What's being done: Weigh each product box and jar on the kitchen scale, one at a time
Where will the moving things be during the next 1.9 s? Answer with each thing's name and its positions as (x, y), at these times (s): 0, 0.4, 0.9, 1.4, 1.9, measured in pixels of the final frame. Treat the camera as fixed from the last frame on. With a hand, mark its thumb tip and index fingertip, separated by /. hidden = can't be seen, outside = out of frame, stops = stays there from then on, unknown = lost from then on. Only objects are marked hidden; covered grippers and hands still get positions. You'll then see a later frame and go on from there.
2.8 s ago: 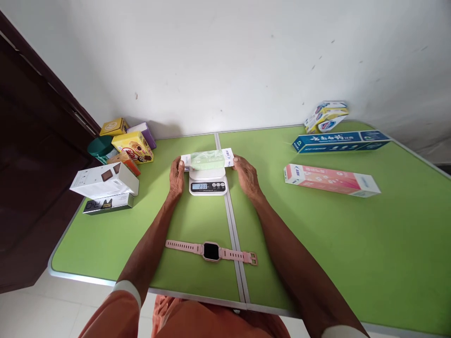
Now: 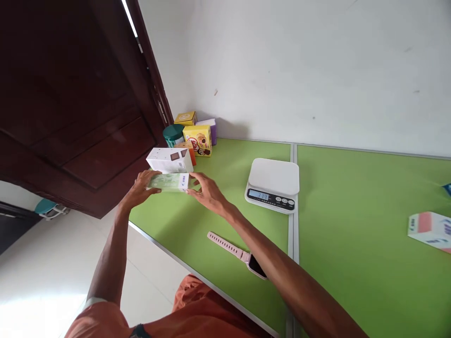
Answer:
pink toothpaste box: (433, 231) (433, 231) (433, 231) (433, 231) outside
left hand: (160, 189)/(163, 175) (155, 183)/(158, 169) (174, 180)/(173, 172) (349, 240)/(350, 232) (424, 240)/(445, 221)
right hand: (187, 190)/(185, 174) (183, 188)/(181, 173) (189, 196)/(187, 181) outside outside

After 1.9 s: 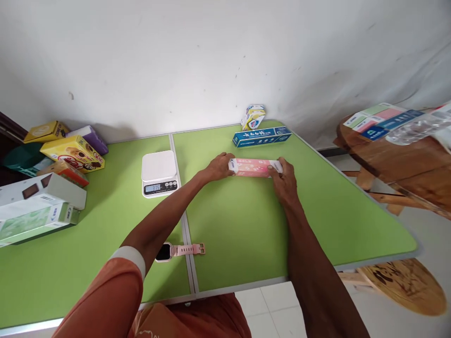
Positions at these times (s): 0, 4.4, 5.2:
pink toothpaste box: (255, 168) (160, 163) (75, 210)
left hand: (233, 175)/(235, 162) (151, 171)/(154, 158) (67, 230)/(60, 208)
right hand: (267, 165)/(272, 159) (178, 159)/(172, 155) (113, 208)/(110, 195)

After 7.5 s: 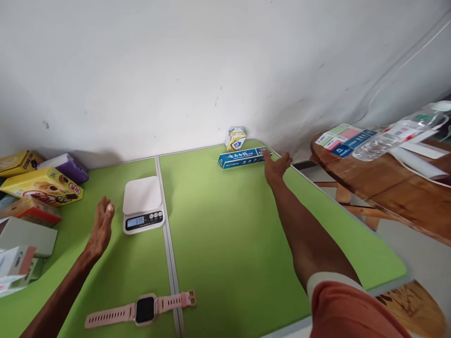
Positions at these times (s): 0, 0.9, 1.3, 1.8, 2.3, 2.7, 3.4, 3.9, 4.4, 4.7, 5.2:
dark blue toothpaste box: (244, 158) (241, 175) (237, 182) (231, 206) (228, 221) (230, 222) (140, 194) (143, 190) stops
yellow and white soap box: (235, 142) (235, 142) (235, 143) (230, 171) (226, 186) stops
blue and white soap box: (237, 131) (237, 131) (237, 131) (231, 159) (222, 172) stops
right hand: (260, 148)/(283, 151) (238, 143)/(247, 139) (225, 133)/(237, 125) (221, 163)/(232, 155) (251, 182)/(250, 186) (253, 212)/(261, 209) (160, 180)/(171, 172) (159, 177)/(170, 167) (172, 183)/(171, 175) (173, 183)/(168, 179) (173, 184)/(170, 179)

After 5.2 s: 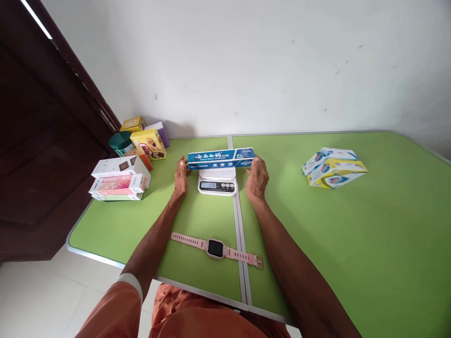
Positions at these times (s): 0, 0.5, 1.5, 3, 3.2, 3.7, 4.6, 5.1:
dark blue toothpaste box: (221, 159) (221, 159) (221, 158) (110, 161) stops
yellow and white soap box: (338, 173) (338, 173) (338, 173) (338, 173) (338, 173) (338, 173) (342, 174) (281, 170)
left hand: (179, 160)/(184, 155) (188, 161)/(189, 154) (195, 163)/(188, 153) (100, 169)/(100, 156) (102, 169)/(102, 155) (175, 175)/(176, 159) (201, 165)/(200, 162) (203, 167)/(200, 161)
right hand: (258, 158)/(247, 156) (258, 158)/(247, 154) (256, 158)/(247, 154) (129, 163)/(134, 150) (129, 163)/(134, 151) (166, 175)/(169, 161) (313, 176)/(344, 175) (264, 173)/(283, 170)

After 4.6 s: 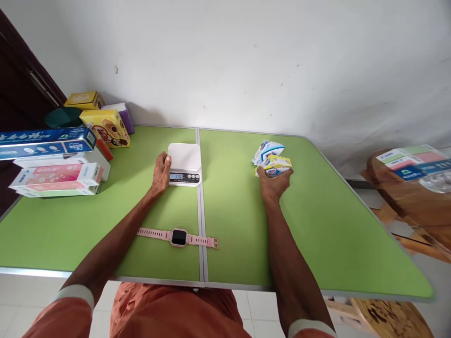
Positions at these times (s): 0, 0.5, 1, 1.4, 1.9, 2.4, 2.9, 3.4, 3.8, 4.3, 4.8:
yellow and white soap box: (276, 166) (237, 162) (186, 141) (180, 145) stops
blue and white soap box: (268, 151) (268, 151) (268, 151) (268, 151) (268, 151) (268, 151) (268, 151) (268, 151) (268, 151) (256, 149) (225, 158)
left hand: (168, 155)/(167, 152) (169, 157)/(166, 151) (184, 151)/(177, 141) (181, 147)/(178, 142) (158, 142)/(162, 137) (148, 144)/(161, 143) (156, 148)/(167, 147) (166, 152)/(171, 150) (167, 153)/(170, 150) (169, 153)/(171, 151) (165, 152)/(171, 150)
right hand: (257, 168)/(276, 167) (223, 165)/(238, 162) (177, 153)/(189, 145) (175, 150)/(183, 141) (193, 150)/(199, 142) (211, 151)/(203, 153) (211, 152)/(203, 157) (215, 151)/(212, 153) (243, 150)/(253, 145) (252, 156)/(264, 151) (225, 165)/(235, 158)

